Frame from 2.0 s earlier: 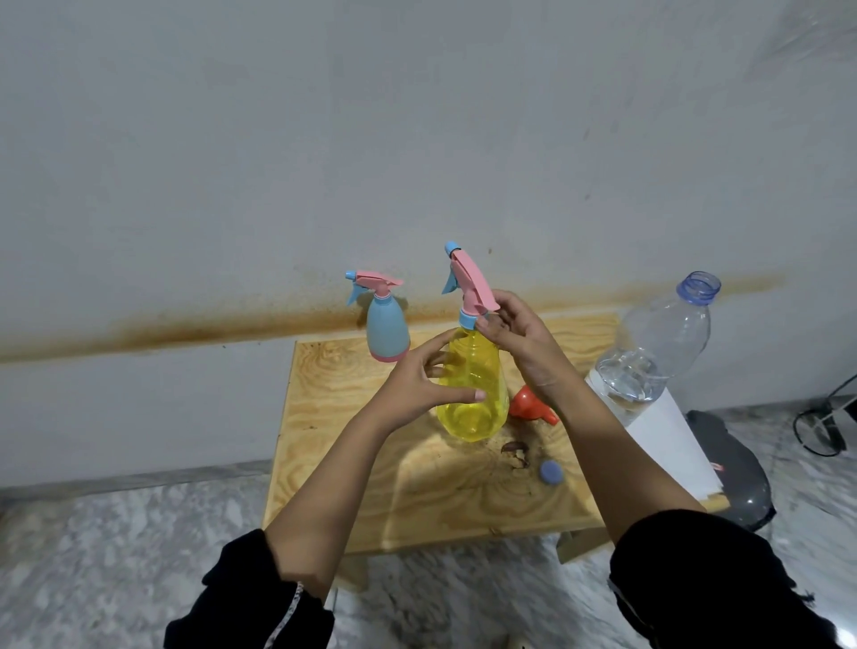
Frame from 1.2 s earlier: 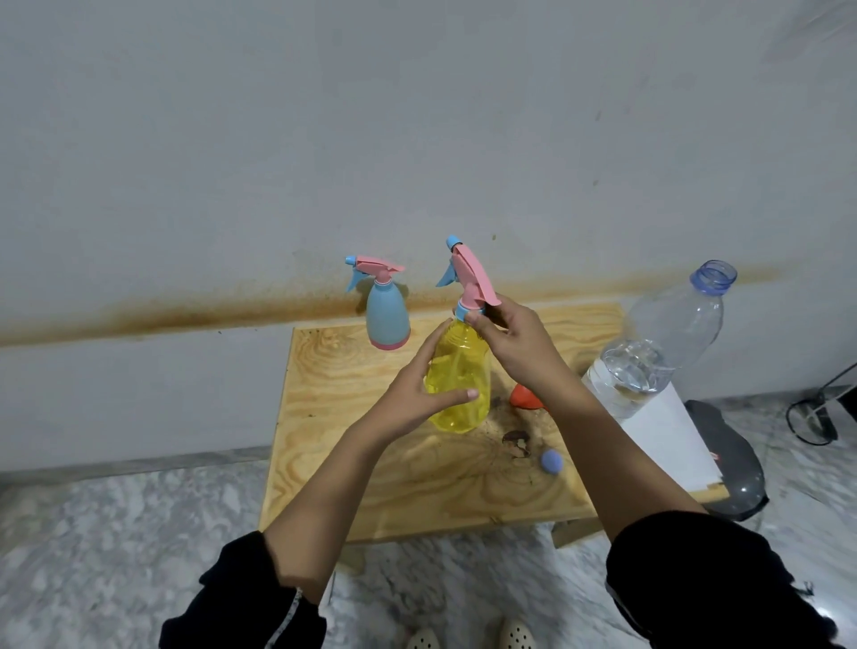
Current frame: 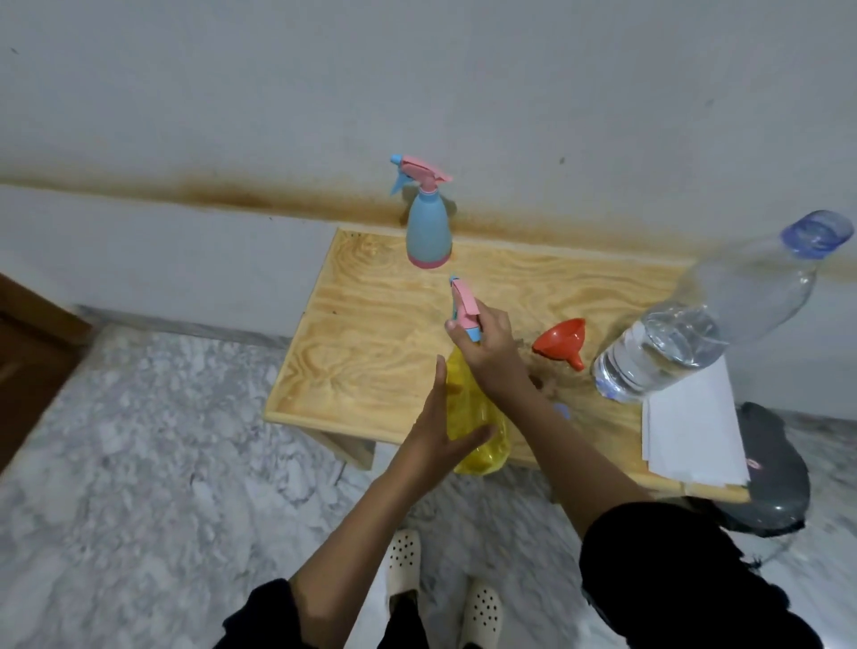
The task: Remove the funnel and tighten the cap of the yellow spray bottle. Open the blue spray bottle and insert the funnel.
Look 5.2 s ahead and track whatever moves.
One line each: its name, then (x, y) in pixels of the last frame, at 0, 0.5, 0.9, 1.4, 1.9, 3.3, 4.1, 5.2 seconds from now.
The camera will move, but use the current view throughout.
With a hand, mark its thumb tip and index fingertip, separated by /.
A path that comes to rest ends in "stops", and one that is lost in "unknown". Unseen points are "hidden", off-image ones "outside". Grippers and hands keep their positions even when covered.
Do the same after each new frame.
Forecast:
yellow spray bottle: (471, 403) (458, 426) (444, 432) (440, 434) (452, 423) (524, 235) stops
left hand: (502, 422)/(439, 349) (479, 442)/(419, 381) (471, 443)/(407, 385) (466, 444)/(405, 387) (474, 439)/(414, 379) (535, 264)/(520, 233) (519, 256)/(507, 221) (438, 232)/(416, 215)
right hand: (449, 321)/(457, 301) (427, 338)/(421, 346) (412, 345)/(405, 338) (408, 347)/(408, 351) (418, 345)/(429, 351) (523, 226)/(540, 205) (520, 224)/(543, 202) (419, 196)/(427, 194)

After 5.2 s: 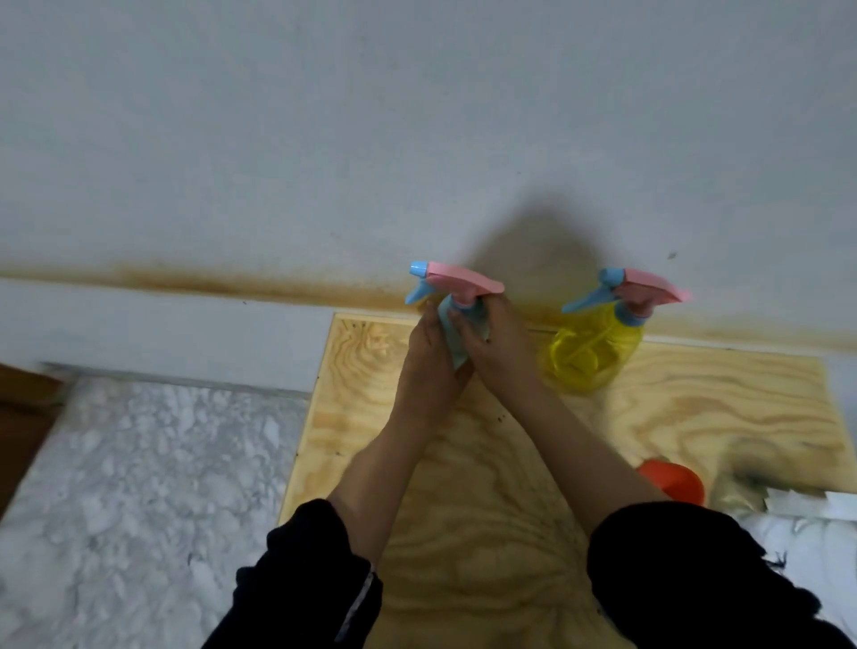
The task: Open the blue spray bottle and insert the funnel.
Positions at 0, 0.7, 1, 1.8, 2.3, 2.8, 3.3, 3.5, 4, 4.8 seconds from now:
blue spray bottle body: (459, 331) (507, 467) (549, 562) (541, 571) (544, 569) (551, 569) (531, 536) (506, 528) (476, 523) (475, 533)
pink trigger spray head of the blue bottle: (457, 282) (514, 401) (567, 495) (569, 518) (617, 498) (609, 484) (631, 447) (710, 411) (597, 418) (543, 444)
left hand: (477, 346)/(442, 309) (553, 501)/(504, 432) (603, 607)/(538, 505) (579, 617)/(539, 516) (590, 637)/(553, 513) (606, 639)/(562, 513) (564, 594)/(533, 495) (532, 583)/(504, 495) (503, 573)/(467, 485) (504, 586)/(460, 488)
right hand: (451, 307)/(459, 294) (496, 431)/(521, 413) (544, 528)/(562, 494) (568, 529)/(546, 494) (584, 531)/(571, 500) (587, 524)/(592, 490) (602, 489)/(600, 487) (664, 452)/(656, 457) (585, 452)/(580, 459) (544, 469)/(553, 455)

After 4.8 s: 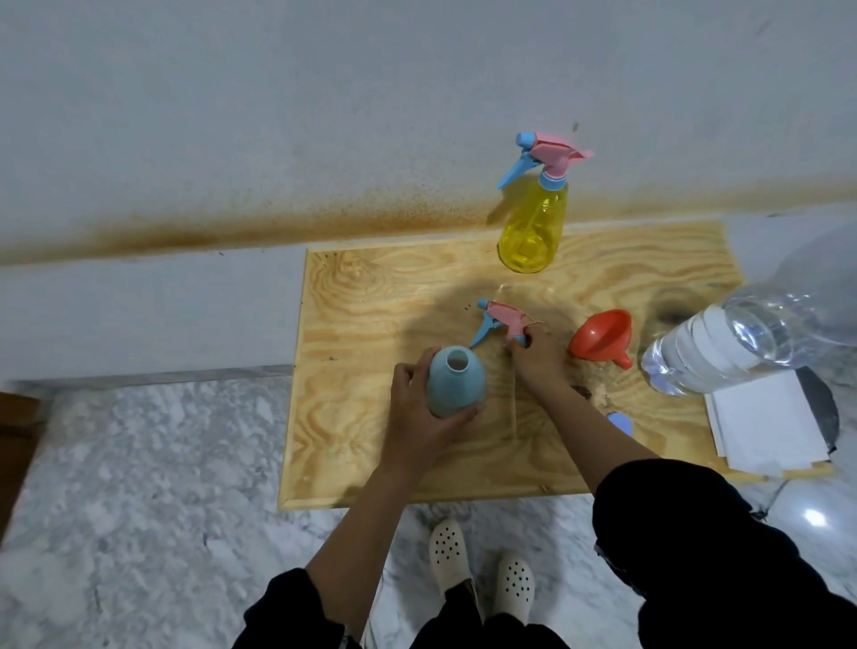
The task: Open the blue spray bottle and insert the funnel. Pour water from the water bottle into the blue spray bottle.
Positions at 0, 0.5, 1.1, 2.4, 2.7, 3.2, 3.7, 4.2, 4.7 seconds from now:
red funnel: (603, 337) (603, 337) (603, 337) (486, 325) (467, 349) stops
large clear water bottle: (770, 321) (770, 321) (770, 321) (770, 321) (770, 321) (770, 321) (770, 321) (770, 321) (808, 309)
left hand: (482, 405)/(437, 345) (482, 406)/(435, 345) (486, 407)/(436, 345) (486, 397)/(452, 352) (487, 397)/(451, 357) (493, 400)/(461, 355) (485, 424)/(444, 380) (689, 456)/(650, 373) outside
right hand: (507, 337)/(515, 330) (507, 339)/(513, 335) (533, 322)/(554, 298) (464, 369)/(506, 287) (449, 397)/(481, 307) (446, 406)/(477, 303) (481, 414)/(513, 316) (681, 491)/(730, 430) (762, 351)/(845, 287)

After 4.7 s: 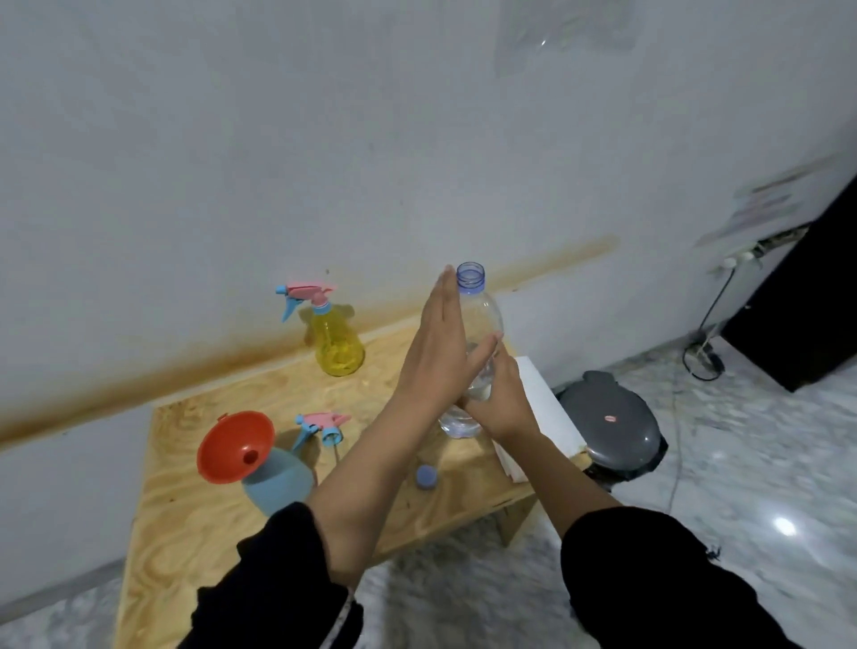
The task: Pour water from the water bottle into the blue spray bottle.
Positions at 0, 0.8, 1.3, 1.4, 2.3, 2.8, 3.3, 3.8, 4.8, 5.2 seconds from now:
large clear water bottle: (474, 351) (435, 345) (382, 418) (388, 428) (400, 403) (399, 394) (401, 394) (400, 396) (450, 359) (455, 343)
left hand: (498, 327)/(447, 264) (444, 312)/(370, 245) (338, 401)/(284, 375) (339, 413)/(286, 392) (315, 416)/(286, 421) (309, 410)/(286, 422) (311, 411)/(290, 419) (309, 407)/(286, 417) (452, 323)/(407, 284) (466, 313)/(424, 270)
right hand: (444, 386)/(487, 332) (410, 380)/(441, 313) (380, 463)/(370, 375) (386, 472)/(372, 386) (405, 438)/(362, 372) (401, 428)/(356, 364) (402, 429)/(358, 366) (403, 430)/(359, 365) (434, 392)/(453, 329) (427, 382)/(459, 331)

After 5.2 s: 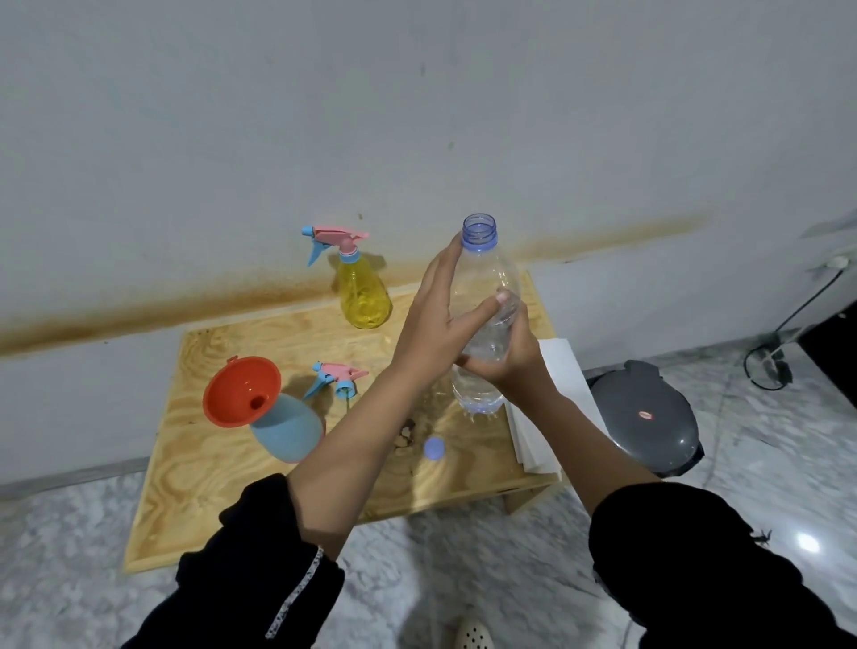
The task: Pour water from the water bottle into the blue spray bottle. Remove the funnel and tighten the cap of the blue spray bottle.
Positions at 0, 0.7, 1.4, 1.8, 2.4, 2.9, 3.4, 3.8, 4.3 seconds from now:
blue spray bottle body: (287, 428) (287, 428) (287, 428) (270, 443) (296, 434) (291, 421) (287, 423) (289, 424) (281, 430)
red funnel: (242, 391) (242, 391) (242, 391) (227, 396) (214, 392) (219, 362) (364, 385) (364, 380) (345, 459)
left hand: (501, 290)/(461, 231) (514, 311)/(472, 230) (336, 477)/(316, 445) (265, 458)/(247, 409) (280, 437)/(260, 403) (284, 433)/(258, 402) (291, 429)/(254, 399) (295, 429)/(253, 400) (278, 437)/(248, 405)
right hand: (446, 358)/(493, 305) (452, 358)/(496, 319) (382, 433)/(410, 392) (194, 441)/(268, 364) (211, 423)/(256, 343) (229, 380)/(289, 310) (360, 403)/(405, 360) (362, 397)/(407, 345) (324, 391)/(347, 370)

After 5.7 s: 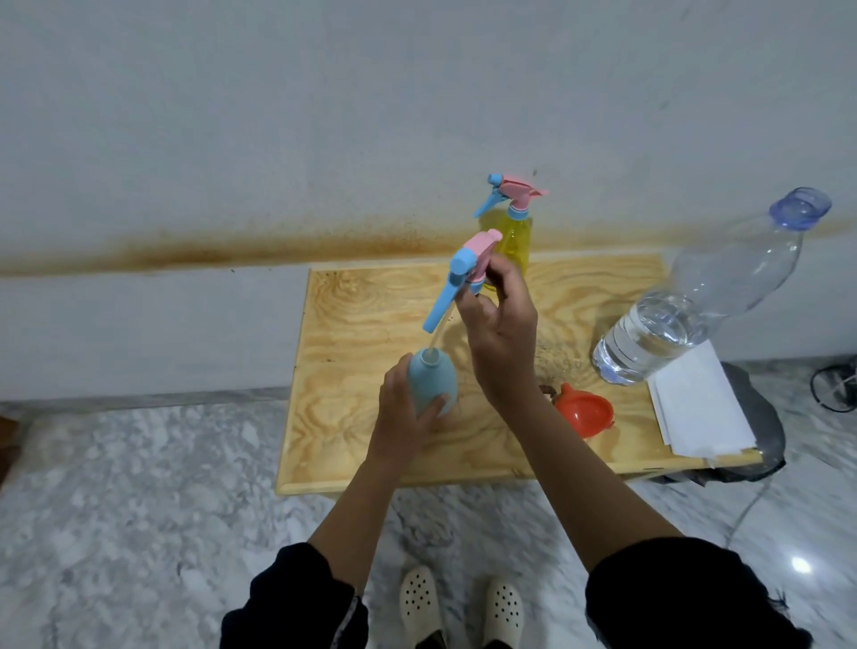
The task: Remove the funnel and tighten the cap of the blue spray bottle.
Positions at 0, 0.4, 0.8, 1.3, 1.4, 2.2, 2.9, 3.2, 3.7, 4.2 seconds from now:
blue spray bottle body: (433, 381) (432, 382) (425, 393) (425, 387) (425, 387) (423, 385) (427, 387) (433, 375) (462, 335) (479, 322)
pink trigger spray head of the blue bottle: (474, 257) (470, 260) (442, 303) (426, 340) (428, 340) (428, 338) (441, 339) (441, 313) (460, 250) (463, 231)
left hand: (447, 393)/(409, 354) (448, 392)/(409, 354) (442, 401)/(405, 365) (447, 391)/(416, 360) (444, 391)/(412, 359) (442, 396)/(411, 359) (454, 404)/(412, 358) (459, 390)/(422, 349) (479, 360)/(456, 308) (497, 344)/(475, 288)
right hand: (462, 282)/(466, 267) (457, 287)/(464, 270) (437, 323)/(442, 307) (424, 363)/(427, 342) (421, 363)/(432, 345) (418, 366)/(435, 342) (422, 367)/(429, 345) (433, 345)/(428, 327) (449, 292)/(456, 270) (478, 262)/(468, 246)

